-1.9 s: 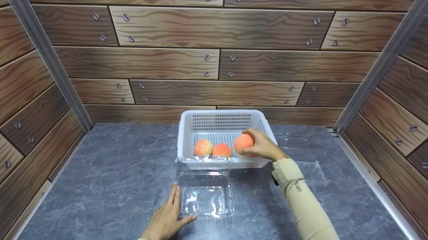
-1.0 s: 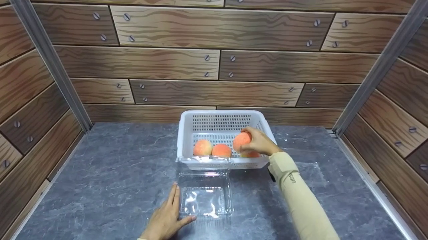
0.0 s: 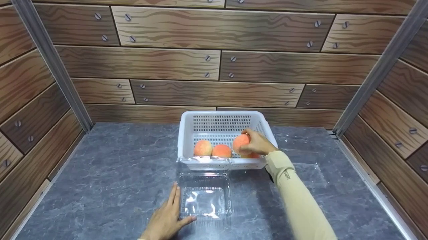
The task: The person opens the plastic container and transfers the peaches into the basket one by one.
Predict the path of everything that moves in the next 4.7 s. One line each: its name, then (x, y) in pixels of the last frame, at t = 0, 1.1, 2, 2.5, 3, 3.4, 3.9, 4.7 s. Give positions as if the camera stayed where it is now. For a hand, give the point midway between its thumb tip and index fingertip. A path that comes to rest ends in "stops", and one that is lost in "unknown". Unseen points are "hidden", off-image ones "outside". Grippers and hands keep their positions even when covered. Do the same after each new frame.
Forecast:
red and yellow peach: (243, 143) (239, 141) (237, 139) (238, 139) (236, 141) (237, 142) (237, 143) (231, 139)

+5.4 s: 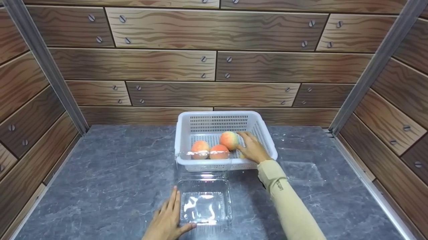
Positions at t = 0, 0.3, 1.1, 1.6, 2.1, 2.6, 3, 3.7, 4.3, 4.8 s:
clear plastic clamshell container: (204, 193) (204, 193) (202, 194) (195, 194) (185, 195) (173, 194) (166, 193) (151, 186) (145, 173) (145, 173)
left hand: (196, 208) (196, 209) (193, 219) (187, 219) (177, 221) (167, 220) (159, 220) (146, 216) (137, 200) (134, 190)
right hand: (242, 141) (242, 141) (249, 147) (254, 151) (256, 154) (258, 157) (258, 158) (259, 160) stops

